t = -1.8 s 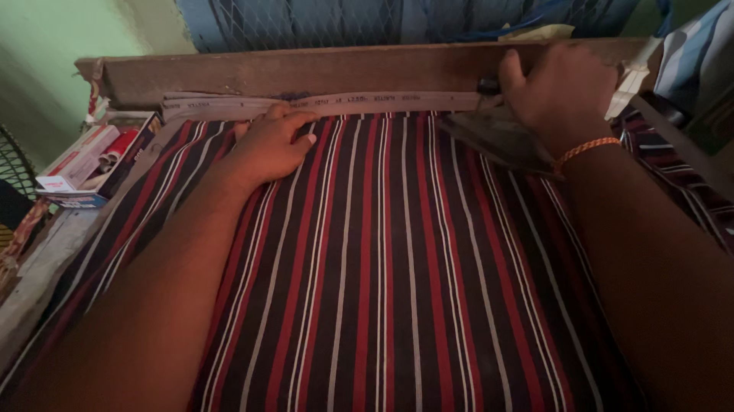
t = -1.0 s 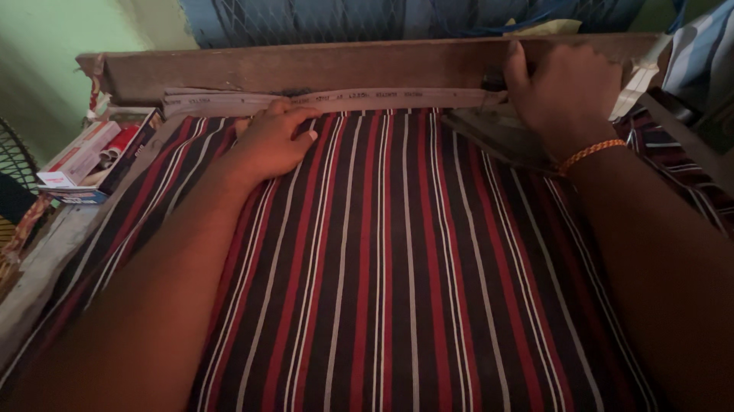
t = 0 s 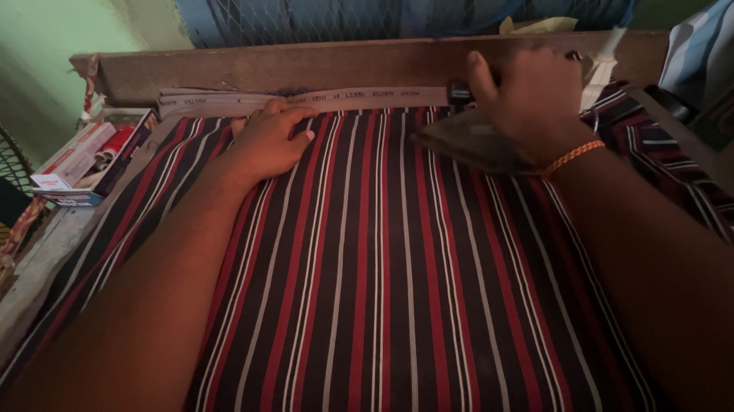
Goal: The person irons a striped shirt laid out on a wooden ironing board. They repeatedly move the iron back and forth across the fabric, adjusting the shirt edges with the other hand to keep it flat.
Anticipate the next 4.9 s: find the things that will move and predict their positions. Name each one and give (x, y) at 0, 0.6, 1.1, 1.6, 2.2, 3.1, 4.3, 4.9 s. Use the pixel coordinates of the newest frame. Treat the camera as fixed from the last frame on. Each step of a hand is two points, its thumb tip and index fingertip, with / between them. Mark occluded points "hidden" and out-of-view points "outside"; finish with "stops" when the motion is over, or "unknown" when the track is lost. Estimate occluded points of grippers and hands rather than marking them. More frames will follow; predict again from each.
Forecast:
metal clothes iron with black handle: (493, 137) (459, 153) (430, 178) (413, 197) (421, 192) (432, 141) (463, 135) (508, 144)
left hand: (309, 137)/(313, 113) (309, 138)/(313, 114) (309, 136)/(313, 112) (311, 136)/(315, 112) (262, 130)/(257, 117) (267, 131)/(270, 114) (231, 127)/(215, 107) (205, 126)/(201, 117)
right hand: (475, 64)/(512, 111) (431, 87)/(478, 120) (397, 118)/(424, 142) (372, 140)/(403, 159) (398, 177)/(407, 162) (396, 94)/(421, 74) (425, 72)/(464, 84) (479, 74)/(533, 77)

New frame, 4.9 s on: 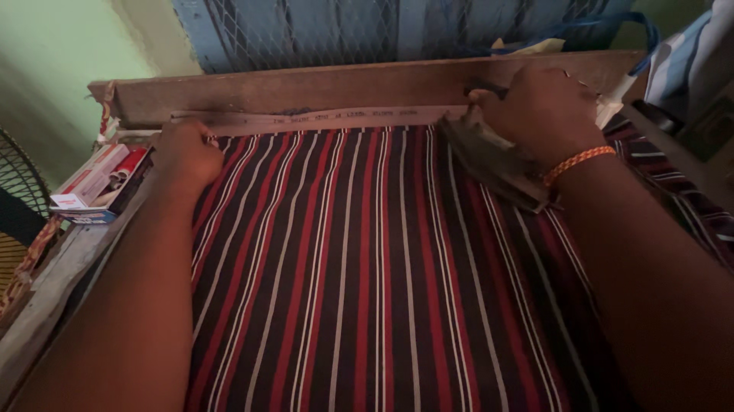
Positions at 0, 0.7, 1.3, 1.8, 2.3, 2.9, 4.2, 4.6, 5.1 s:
metal clothes iron with black handle: (505, 158) (505, 151) (482, 151) (484, 151) (475, 155) (469, 150) (430, 182) (400, 209) (405, 204)
left hand: (215, 145)/(211, 137) (220, 139)/(212, 133) (221, 139)/(212, 134) (226, 138)/(214, 133) stops
right hand: (473, 92)/(526, 93) (468, 102)/(507, 94) (452, 94)/(492, 105) (449, 97)/(491, 104) (444, 120)/(478, 94) (434, 111)/(477, 107) (408, 122)/(436, 144) (381, 150)/(414, 168) (390, 143)/(423, 163)

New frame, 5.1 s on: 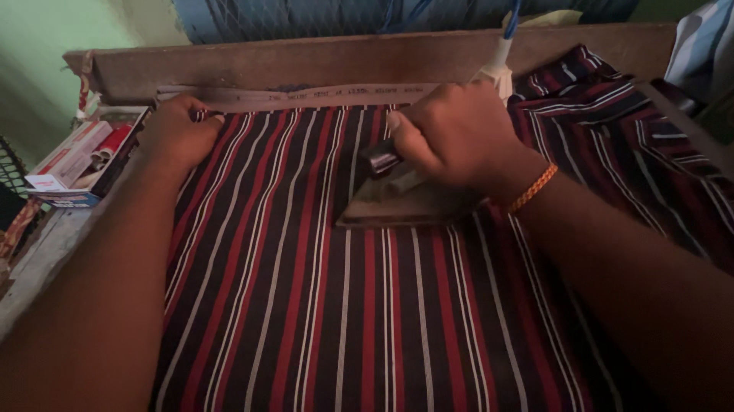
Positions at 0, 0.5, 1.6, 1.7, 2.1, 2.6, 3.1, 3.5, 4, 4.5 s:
metal clothes iron with black handle: (413, 192) (457, 154) (524, 129) (524, 129) (523, 131) (510, 138) (472, 153) (466, 152) (469, 140) (484, 139)
right hand: (398, 126)/(432, 148) (440, 79)/(480, 115) (531, 57)/(568, 77) (535, 60)/(563, 79) (537, 58)/(566, 76) (507, 65)/(544, 101) (468, 79)/(491, 108) (464, 76)/(492, 108) (466, 65)/(499, 95) (488, 64)/(515, 91)

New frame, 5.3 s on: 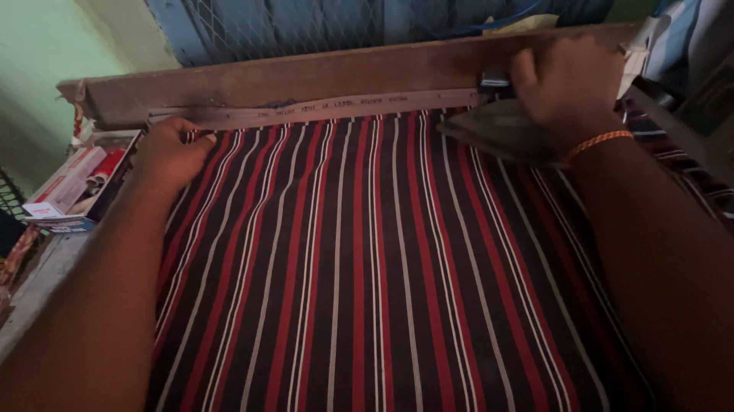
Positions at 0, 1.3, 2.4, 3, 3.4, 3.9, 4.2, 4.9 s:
metal clothes iron with black handle: (518, 130) (508, 132) (471, 149) (470, 144) (462, 139) (457, 138) (450, 140) (456, 140)
right hand: (522, 53)/(560, 80) (502, 58)/(529, 86) (446, 90)/(482, 120) (460, 104)/(466, 103) (438, 91)/(460, 91) (428, 77)/(452, 84) (425, 79)/(454, 81) (433, 93)/(463, 90)

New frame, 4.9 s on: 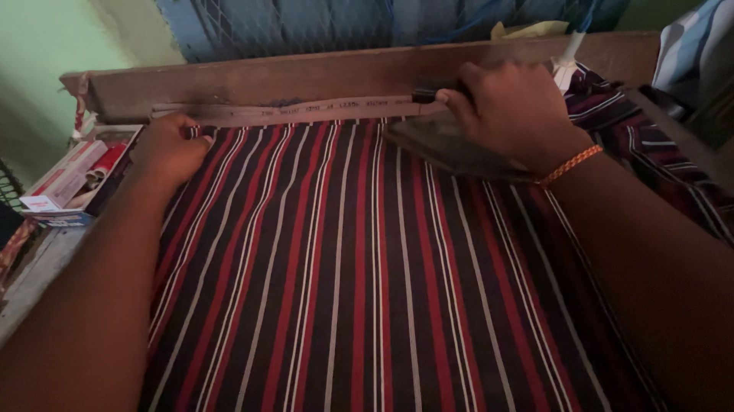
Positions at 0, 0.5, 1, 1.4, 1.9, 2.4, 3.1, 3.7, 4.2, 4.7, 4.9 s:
metal clothes iron with black handle: (466, 144) (455, 152) (422, 171) (399, 193) (370, 223) (362, 220) (377, 182) (407, 155) (451, 144) (466, 147) (474, 150)
right hand: (445, 97)/(474, 94) (430, 108)/(458, 100) (398, 131)/(420, 116) (370, 157)/(396, 148) (339, 193)/(374, 182) (332, 187)/(368, 172) (336, 135)/(369, 129) (376, 89)/(409, 105) (423, 79)/(456, 86) (437, 87)/(471, 97) (446, 91)/(485, 107)

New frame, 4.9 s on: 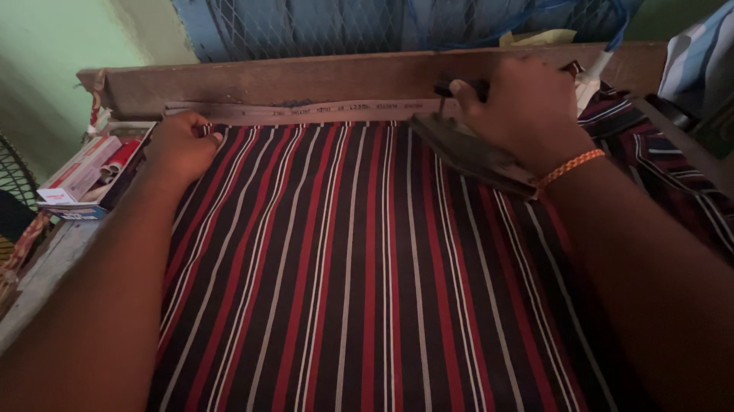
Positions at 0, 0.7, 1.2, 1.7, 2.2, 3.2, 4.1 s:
metal clothes iron with black handle: (484, 151) (479, 152) (457, 161) (457, 154) (457, 155) (430, 152) (355, 137)
left hand: (219, 137)/(207, 131) (335, 114)/(337, 73) (399, 152)/(432, 88) (477, 120)/(446, 119) (505, 83)/(465, 113) (470, 71)/(435, 103) (376, 62)/(349, 94)
right hand: (458, 92)/(496, 108) (448, 100)/(486, 108) (432, 118)/(453, 106) (500, 45)/(508, 49) (630, 16)/(609, 23) (588, 110)/(585, 114) (585, 110)/(578, 119)

